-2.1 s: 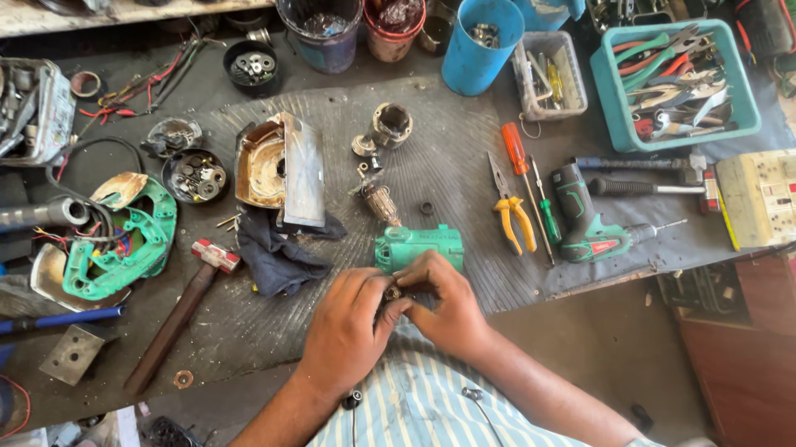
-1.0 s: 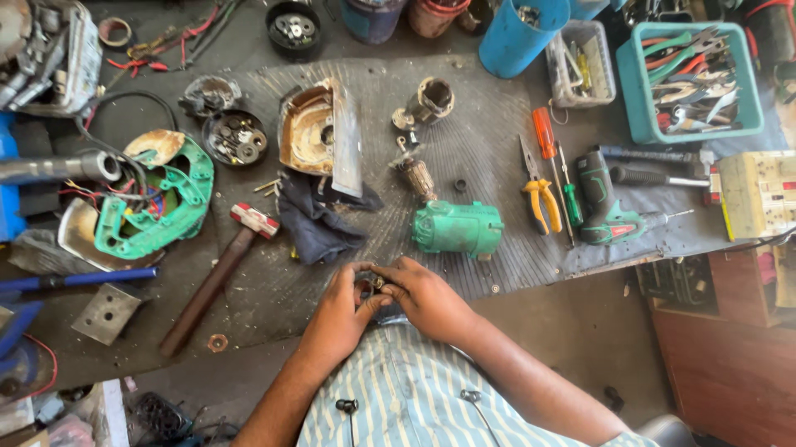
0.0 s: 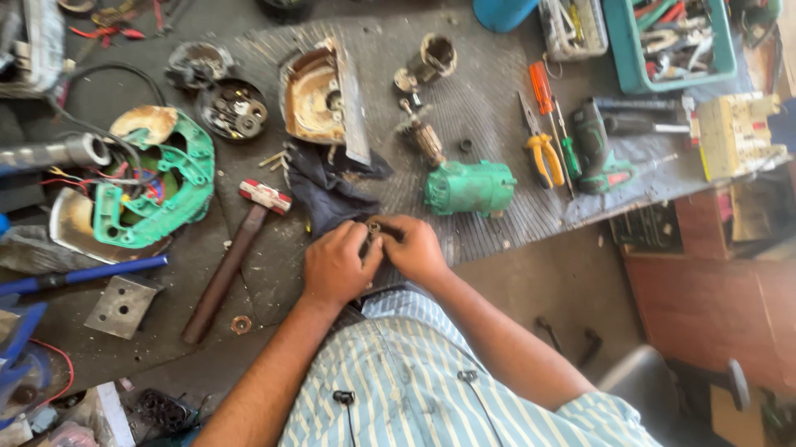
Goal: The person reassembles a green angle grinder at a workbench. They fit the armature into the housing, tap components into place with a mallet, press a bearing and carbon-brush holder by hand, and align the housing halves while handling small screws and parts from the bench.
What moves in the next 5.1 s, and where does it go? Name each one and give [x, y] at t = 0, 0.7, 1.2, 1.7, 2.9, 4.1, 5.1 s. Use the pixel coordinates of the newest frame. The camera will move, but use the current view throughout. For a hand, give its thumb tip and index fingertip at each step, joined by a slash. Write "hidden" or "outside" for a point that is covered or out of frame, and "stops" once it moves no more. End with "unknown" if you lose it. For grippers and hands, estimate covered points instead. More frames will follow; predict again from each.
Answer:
green motor housing: [470, 187] [470, 187] [470, 187] [470, 187] [457, 219] [455, 222] [454, 225]
roll of black tape: [366, 243] hidden hidden [344, 226] stops
small carbon-brush holder: [376, 228] [406, 215] [411, 256] [449, 315] [499, 197] [507, 204] [505, 214]
left hand: [378, 239]/[363, 241] [413, 323]/[402, 321] [378, 251]/[359, 220] [424, 312]/[430, 285] [495, 212]/[492, 199] [510, 221]/[509, 207] [514, 228]/[502, 201]
right hand: [383, 236]/[373, 221] [391, 220]/[389, 212] [403, 270]/[402, 258] [438, 333]/[437, 308] [511, 226]/[508, 187] [511, 229]/[512, 188] [512, 231]/[513, 194]

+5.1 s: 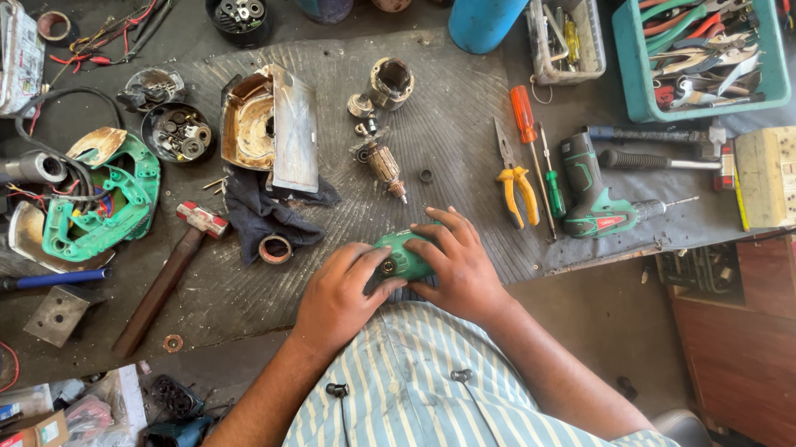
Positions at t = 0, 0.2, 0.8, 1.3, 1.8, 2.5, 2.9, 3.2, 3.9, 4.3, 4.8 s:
red-headed hammer with wooden handle: [173, 268] [173, 268] [173, 268] [173, 268] [173, 268] [175, 261] [234, 292] [335, 288] [341, 288] [311, 319] [308, 341]
small carbon-brush holder: [387, 267] [388, 268] [384, 258] [380, 263] [382, 251] [387, 246] [388, 252] stops
left hand: [398, 285]/[384, 252] [395, 281]/[386, 254] [386, 271]/[377, 245] [380, 264]/[373, 255] [375, 253]/[366, 248] [194, 274]/[164, 258] [261, 292]/[257, 283] [344, 299]/[339, 255] [357, 295]/[360, 254] [354, 307]/[333, 267] [362, 341]/[331, 285]
right hand: [411, 284]/[408, 243] [411, 286]/[409, 244] [397, 283]/[407, 229] [395, 268]/[408, 233] [389, 260]/[395, 228] [409, 280]/[402, 217] [408, 281]/[403, 222] [404, 284]/[400, 224] stops

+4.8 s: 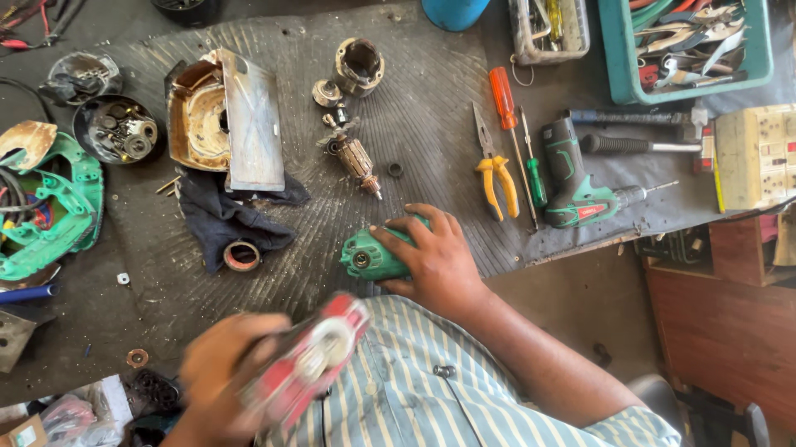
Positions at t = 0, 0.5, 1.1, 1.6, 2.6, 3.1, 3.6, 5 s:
green motor housing: [379, 251] [380, 252] [378, 252] [376, 252] [379, 255] [390, 253] [391, 275] [389, 253]
red-headed hammer with wooden handle: [276, 365] [237, 383] [298, 354] [268, 389] [204, 281] [153, 271] [146, 278] [146, 278]
small carbon-brush holder: [361, 260] [361, 260] [361, 258] [359, 257] [361, 264] [360, 263] hidden [367, 280]
left hand: [332, 372]/[289, 323] [297, 336]/[295, 314] [317, 340]/[317, 302] [306, 349]/[309, 310] [212, 300]/[185, 262] [168, 298]/[166, 281] [351, 287]/[342, 261] [187, 224]/[266, 199]
right hand: [384, 289]/[371, 230] [384, 288]/[370, 231] [387, 289]/[370, 233] [382, 287]/[367, 232] [388, 292]/[364, 239] [409, 259]/[422, 206] [427, 264]/[427, 240] [473, 198]/[452, 177]

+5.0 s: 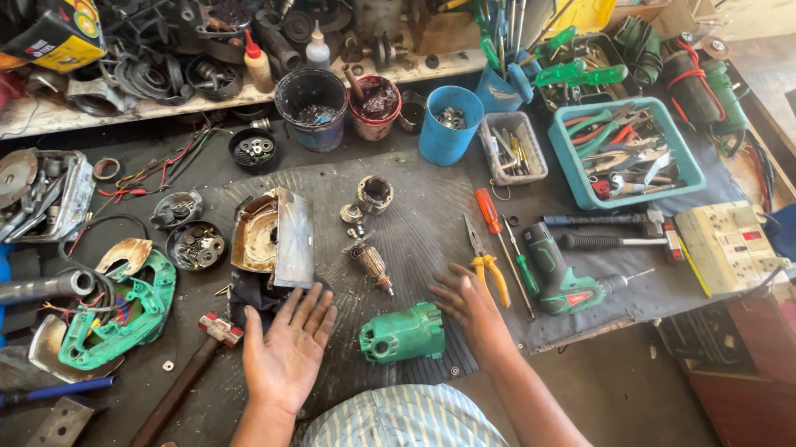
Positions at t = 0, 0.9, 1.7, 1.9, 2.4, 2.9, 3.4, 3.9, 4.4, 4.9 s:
roll of black tape: [270, 352] [270, 352] [270, 352] [270, 352] [270, 352] [270, 352] [270, 352] [270, 352] [270, 352] [281, 368]
small carbon-brush holder: [356, 231] [356, 231] [356, 231] [356, 231] [356, 231] [364, 239] [374, 248] [345, 373] [292, 421] [311, 433]
copper-wound armature: [372, 262] [364, 263] [338, 269] [333, 264] [327, 255] [335, 248] [333, 254] stops
cylindrical metal stator: [374, 194] [393, 191] [466, 189] [460, 185] [380, 212] [367, 214] [370, 220] stops
left hand: [247, 306]/[304, 289] [384, 263]/[372, 260] [322, 248]/[356, 237] [317, 246]/[351, 230] [350, 247]/[348, 245] [361, 249]/[329, 240] [370, 255]/[345, 241] [336, 398]/[341, 372] [245, 430]/[243, 408] [236, 415]/[236, 397]
right hand: [466, 282]/[450, 268] [380, 191]/[385, 166] [492, 176]/[453, 159] [487, 176]/[443, 155] [366, 224]/[386, 182] [365, 250]/[358, 229] [391, 262]/[388, 250] [345, 392]/[347, 382] [288, 439]/[275, 414] [289, 426]/[287, 421]

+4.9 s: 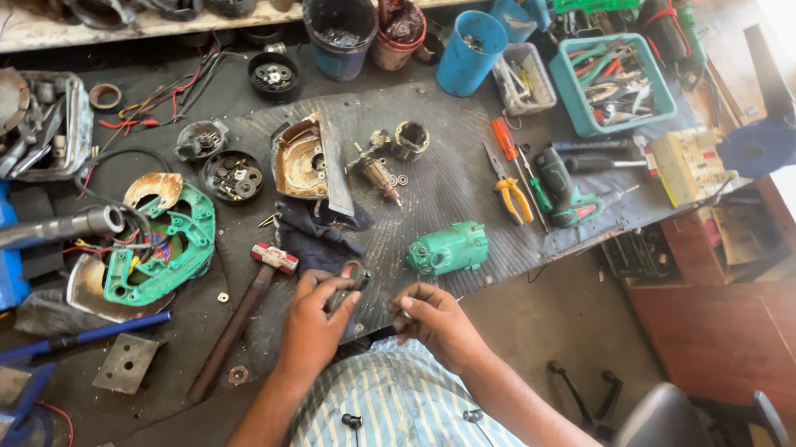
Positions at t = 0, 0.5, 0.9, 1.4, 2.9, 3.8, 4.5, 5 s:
roll of black tape: [352, 276] [384, 300] [390, 304] [371, 272] [398, 277] [413, 276] [414, 281] [405, 302]
small carbon-brush holder: [402, 318] [409, 306] [416, 308] [419, 299] [411, 304] [417, 296] [432, 295] [436, 267]
left hand: [357, 297]/[351, 284] [397, 332]/[391, 313] [401, 336]/[395, 314] [388, 306]/[382, 282] [403, 300]/[405, 287] [421, 309]/[419, 280] [427, 321]/[422, 295] [407, 321]/[408, 309]
right hand: [407, 300]/[396, 301] [412, 311]/[415, 296] [424, 317]/[426, 309] [425, 316]/[435, 282] [422, 315]/[427, 292] [426, 314]/[446, 282] [430, 302]/[440, 282] [434, 283]/[440, 262]

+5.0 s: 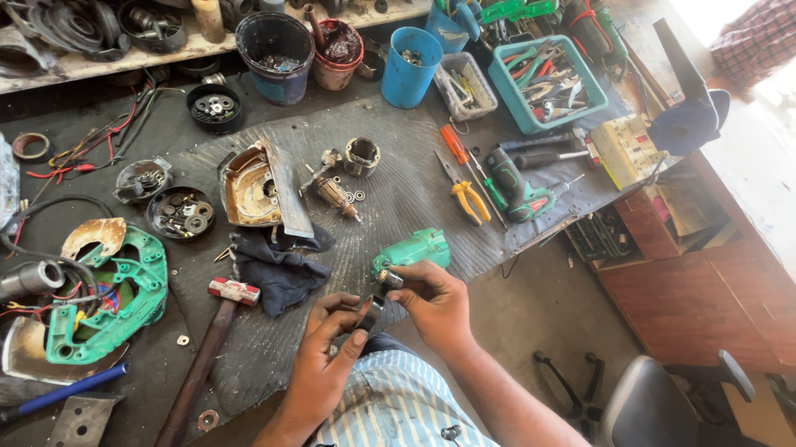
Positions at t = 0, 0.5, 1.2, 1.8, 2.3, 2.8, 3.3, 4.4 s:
roll of black tape: [369, 315] [365, 323] [378, 291] [368, 312] [388, 324] [404, 332] [380, 322] [394, 320]
small carbon-brush holder: [391, 278] [373, 307] [386, 315] [388, 317] [414, 324] [436, 318] [413, 317] [427, 309]
left hand: [366, 335]/[367, 323] [351, 349]/[367, 325] [380, 331]/[371, 296] [386, 336]/[371, 312] [415, 350]/[408, 296] [411, 339]/[408, 311] [404, 313]/[396, 304] [420, 325]/[404, 289]
right hand: [390, 294]/[394, 272] [376, 325]/[379, 304] [397, 321]/[384, 308] [393, 335]/[387, 304] [427, 335]/[412, 310] [435, 328]/[438, 316] [416, 336]/[415, 315] [430, 326]/[424, 305]

